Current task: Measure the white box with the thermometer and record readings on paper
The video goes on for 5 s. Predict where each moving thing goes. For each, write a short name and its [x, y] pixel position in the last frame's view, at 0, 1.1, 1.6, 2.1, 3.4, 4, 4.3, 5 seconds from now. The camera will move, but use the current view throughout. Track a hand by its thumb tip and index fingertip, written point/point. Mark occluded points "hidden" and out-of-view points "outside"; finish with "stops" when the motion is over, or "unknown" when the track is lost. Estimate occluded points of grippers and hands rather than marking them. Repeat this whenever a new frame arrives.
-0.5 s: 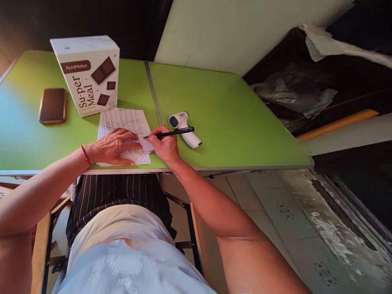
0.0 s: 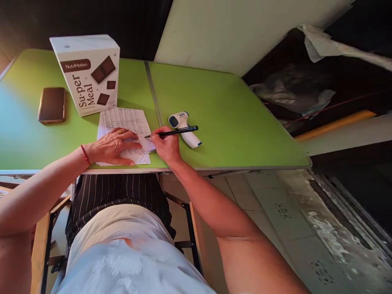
white Super Meal box: [89, 76] [89, 76] [89, 72] [88, 68] [130, 104] stops
white and blue infrared thermometer: [184, 129] [184, 129] [184, 129] [184, 129] [179, 126] [187, 124] [143, 147] [135, 147]
black pen: [172, 132] [179, 136] [158, 136] [159, 137] stops
left hand: [135, 165]/[141, 149] [107, 111]/[95, 93] unknown
right hand: [150, 134]/[153, 136] [159, 127]/[158, 127] [161, 131]/[148, 128] [157, 130]/[147, 129] [175, 132]/[184, 126] [171, 134]/[169, 126] [136, 149]/[133, 144] [128, 149]/[130, 150]

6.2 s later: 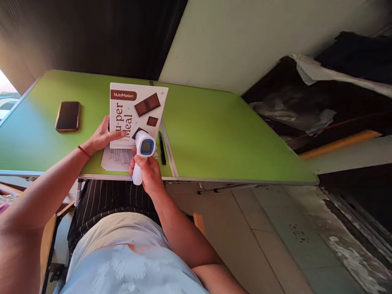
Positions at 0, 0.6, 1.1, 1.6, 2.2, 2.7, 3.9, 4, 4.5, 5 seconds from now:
white Super Meal box: [137, 115] [137, 115] [135, 114] [126, 102] [107, 94] hidden [104, 95] stops
white and blue infrared thermometer: [143, 154] [141, 153] [140, 152] [136, 144] [167, 134] [183, 135] [191, 140] stops
black pen: [162, 149] [162, 149] [162, 149] [162, 149] [162, 149] [162, 149] [163, 147] [163, 147] [169, 135] [178, 146]
left hand: [123, 137]/[122, 118] [124, 137]/[123, 117] [120, 136]/[117, 117] [116, 128]/[110, 112] [104, 118]/[92, 99] unknown
right hand: [133, 155]/[134, 158] [134, 154]/[133, 154] [132, 156]/[134, 162] [128, 145]/[130, 151] [163, 129]/[159, 134] [175, 140]/[178, 142] [160, 143]/[164, 139] [161, 144]/[165, 138] [168, 135]/[162, 127] [160, 138]/[152, 140]

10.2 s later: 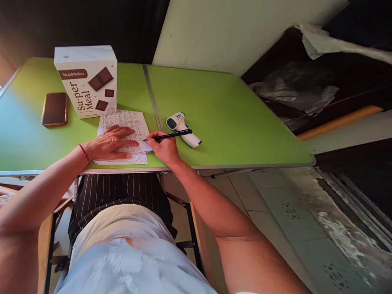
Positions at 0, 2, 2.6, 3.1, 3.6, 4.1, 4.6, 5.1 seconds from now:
white Super Meal box: [89, 82] hidden [115, 104] stops
white and blue infrared thermometer: [183, 128] [183, 128] [178, 126] [126, 144] [123, 145] stops
black pen: [168, 136] [150, 144] stops
right hand: [147, 140]/[147, 141] [154, 138]/[143, 133] [172, 129]/[180, 132] [120, 146]/[122, 147] [116, 146]/[119, 148] stops

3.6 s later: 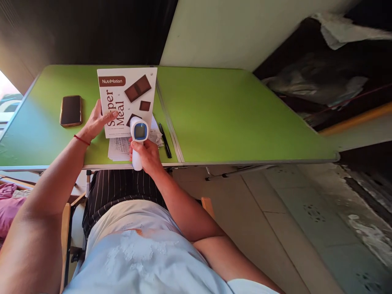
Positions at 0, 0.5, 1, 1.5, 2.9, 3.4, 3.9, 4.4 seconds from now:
white Super Meal box: [126, 103] [127, 102] [127, 102] [128, 102] [115, 90] stops
white and blue infrared thermometer: [138, 140] [138, 141] [137, 141] [138, 141] [184, 119] [191, 124] stops
black pen: [165, 140] [165, 140] [165, 140] [165, 140] [165, 140] [179, 123] [183, 120] [184, 131]
right hand: [129, 142]/[131, 144] [128, 142]/[130, 145] [127, 141]/[128, 145] [128, 141]/[129, 146] [171, 127]/[175, 124] [176, 124]/[169, 119] [169, 113]/[157, 115] [160, 134]/[162, 135]

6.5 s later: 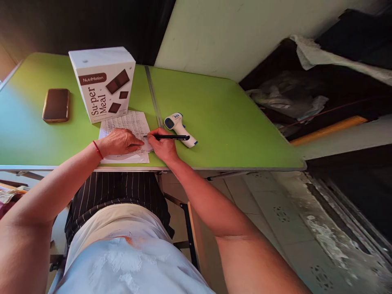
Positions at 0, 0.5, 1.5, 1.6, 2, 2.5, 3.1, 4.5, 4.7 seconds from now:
black pen: [167, 136] [175, 140] [168, 138] stops

